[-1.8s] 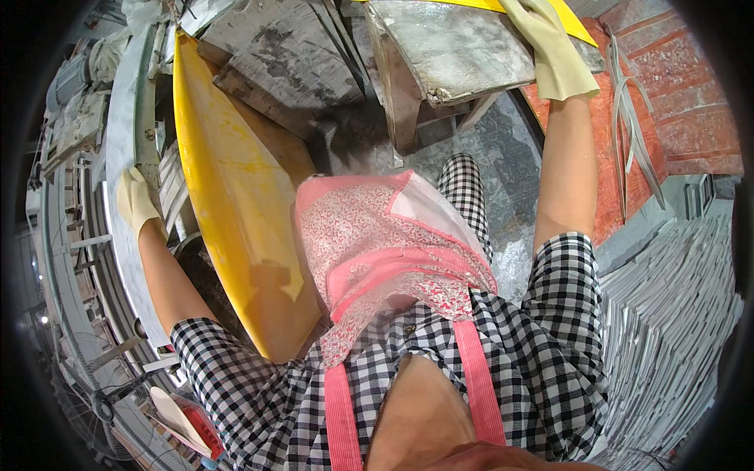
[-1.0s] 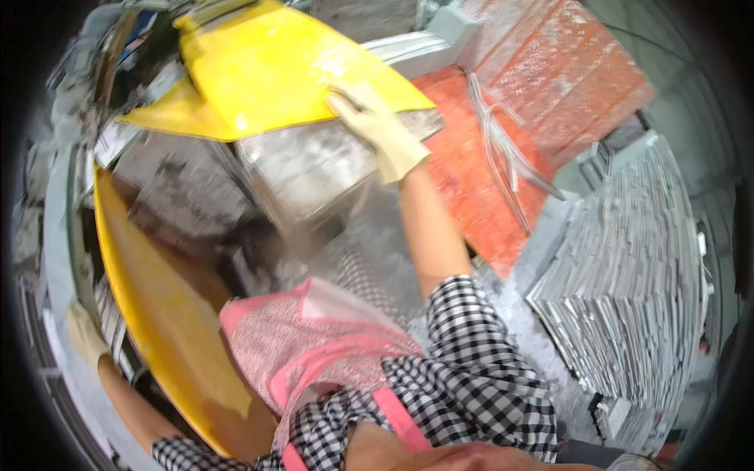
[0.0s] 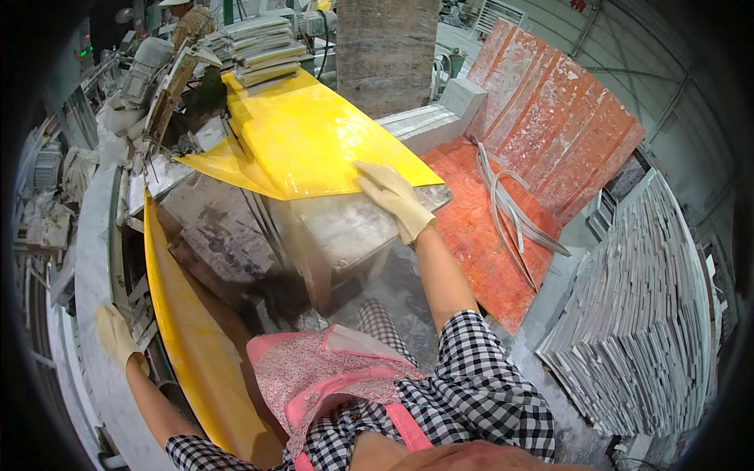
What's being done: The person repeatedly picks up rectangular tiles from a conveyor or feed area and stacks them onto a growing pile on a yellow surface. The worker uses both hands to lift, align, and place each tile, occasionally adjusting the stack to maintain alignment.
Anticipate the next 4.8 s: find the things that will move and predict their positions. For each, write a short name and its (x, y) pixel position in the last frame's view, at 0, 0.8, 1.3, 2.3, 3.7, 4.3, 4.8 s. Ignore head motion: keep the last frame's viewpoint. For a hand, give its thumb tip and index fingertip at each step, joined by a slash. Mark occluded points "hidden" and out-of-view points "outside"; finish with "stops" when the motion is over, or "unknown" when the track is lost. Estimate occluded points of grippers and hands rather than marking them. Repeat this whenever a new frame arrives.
white marble tile: hidden (149, 441) (137, 442) (139, 298) (287, 187) stops
white marble tile with dark veins: hidden (109, 402) (109, 402) hidden (119, 380) (100, 383) (64, 285)
left hand: (111, 307)/(106, 308) (131, 456)/(125, 457) (154, 469)/outside (118, 353)/(135, 352) (104, 385)/(106, 396) (75, 386)/(81, 385) (51, 334)/(47, 324)
right hand: (359, 183)/(358, 166) (349, 181)/(343, 172) (350, 179)/(342, 172) (339, 186)/(335, 170) (327, 187)/(316, 169) (339, 183)/(318, 173) (323, 190)/(320, 171)

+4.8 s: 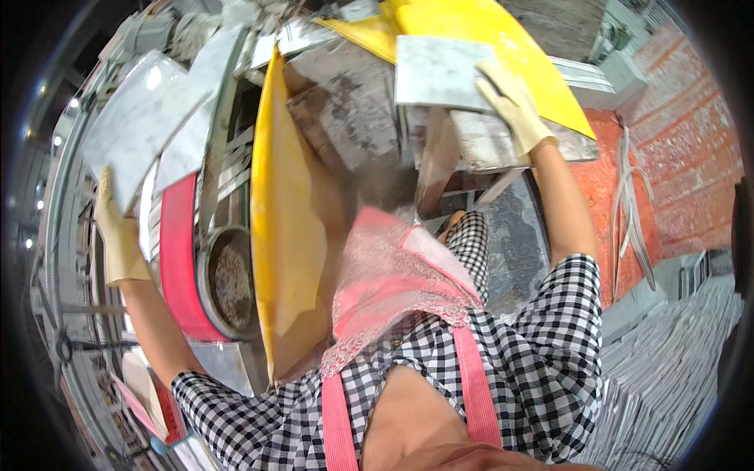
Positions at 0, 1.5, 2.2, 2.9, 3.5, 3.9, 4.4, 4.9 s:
white marble tile with dark veins: (141, 124) (439, 69) (443, 66) (437, 67) stops
left hand: (109, 172)/(109, 164) (397, 74)/(399, 89) (396, 74)/(408, 89) (204, 148)/(186, 142) (196, 151)/(182, 147) stops

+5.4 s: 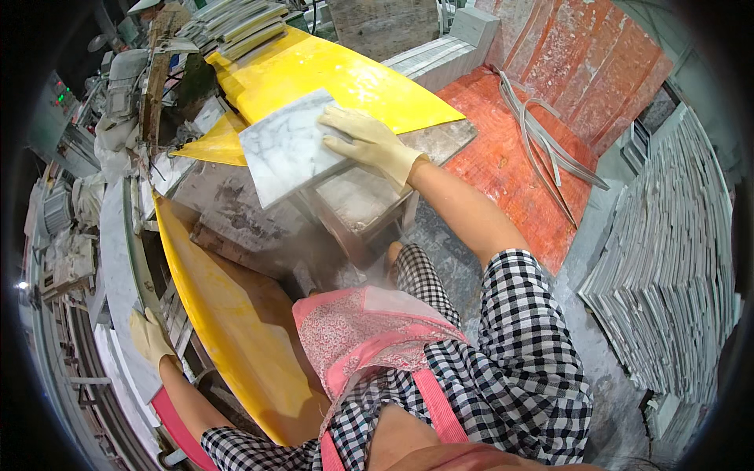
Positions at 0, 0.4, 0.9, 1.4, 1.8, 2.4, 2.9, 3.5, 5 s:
right hand: (327, 145)/(322, 121) (328, 144)/(325, 124) (328, 144)/(325, 120) (328, 145)/(322, 122) (327, 144)/(322, 120) (334, 153)/(327, 143) (328, 150)/(323, 142) (330, 149)/(321, 144) (329, 144)/(324, 120)

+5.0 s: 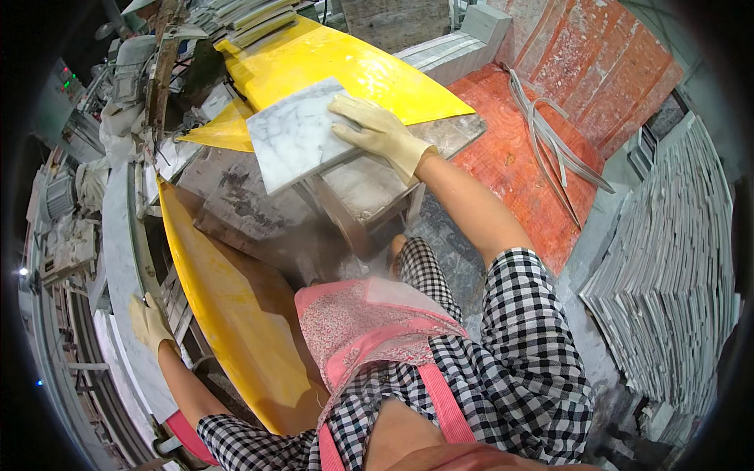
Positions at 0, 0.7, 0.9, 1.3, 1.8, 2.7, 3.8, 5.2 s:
pale grey marble tile: (153, 383) (153, 383) (153, 383) (163, 392) (167, 394) (148, 396) (299, 140) (315, 133)
grey streaked marble tile: hidden hidden hidden hidden hidden (140, 328) (140, 328) (117, 325)
left hand: (146, 294)/(133, 296) (145, 294)/(134, 300) (132, 317)/(124, 314) (160, 425)/(165, 422) (153, 399)/(153, 399) (121, 394)/(124, 390) (263, 145)/(260, 167) (101, 327)/(103, 333)
right hand: (337, 132)/(333, 109) (337, 132)/(334, 108) (338, 130)/(334, 107) (339, 131)/(336, 111) (340, 131)/(337, 109) (339, 131)/(333, 108) (335, 135)/(330, 110) (376, 109)/(359, 93)

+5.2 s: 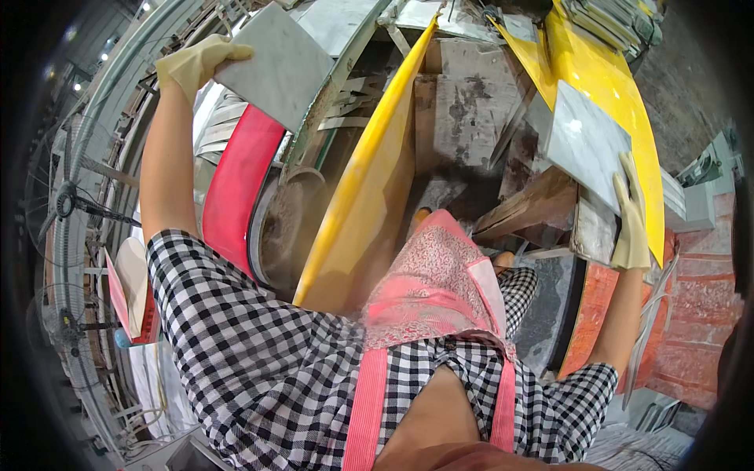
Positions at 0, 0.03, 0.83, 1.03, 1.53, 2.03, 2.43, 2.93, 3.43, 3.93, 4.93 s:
grey streaked marble tile: (277, 67) (279, 67) (551, 86) (568, 119) (563, 123) (569, 126) (573, 129) stops
left hand: (248, 55)/(240, 62) (249, 53)/(241, 58) (499, 44)/(496, 47) (533, 74)/(530, 85) (519, 45)/(502, 49) (528, 96)/(517, 85) (543, 113)/(527, 96) (558, 118)/(536, 93) (352, 40)/(348, 32) (332, 48)/(323, 36) (320, 60)/(319, 48)
right hand: (620, 182)/(621, 158) (619, 181)/(620, 158) (618, 157)/(620, 142) (611, 140)/(612, 127) (592, 150)/(603, 132) (595, 152)/(603, 133) (603, 155)/(607, 146) (617, 178)/(612, 151) (615, 168)/(624, 145) (627, 178)/(634, 158) (604, 166)/(617, 149)

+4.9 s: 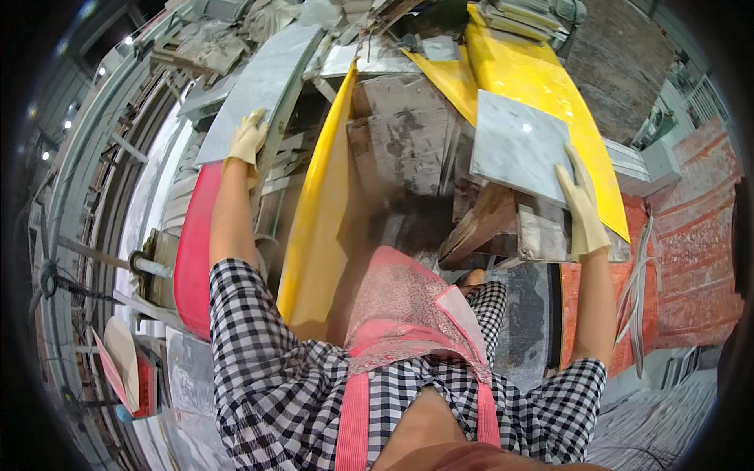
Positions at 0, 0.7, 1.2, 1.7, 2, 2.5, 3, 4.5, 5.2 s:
left hand: (265, 122)/(263, 109) (256, 130)/(253, 123) (256, 131)/(254, 128) (258, 131)/(256, 131) stops

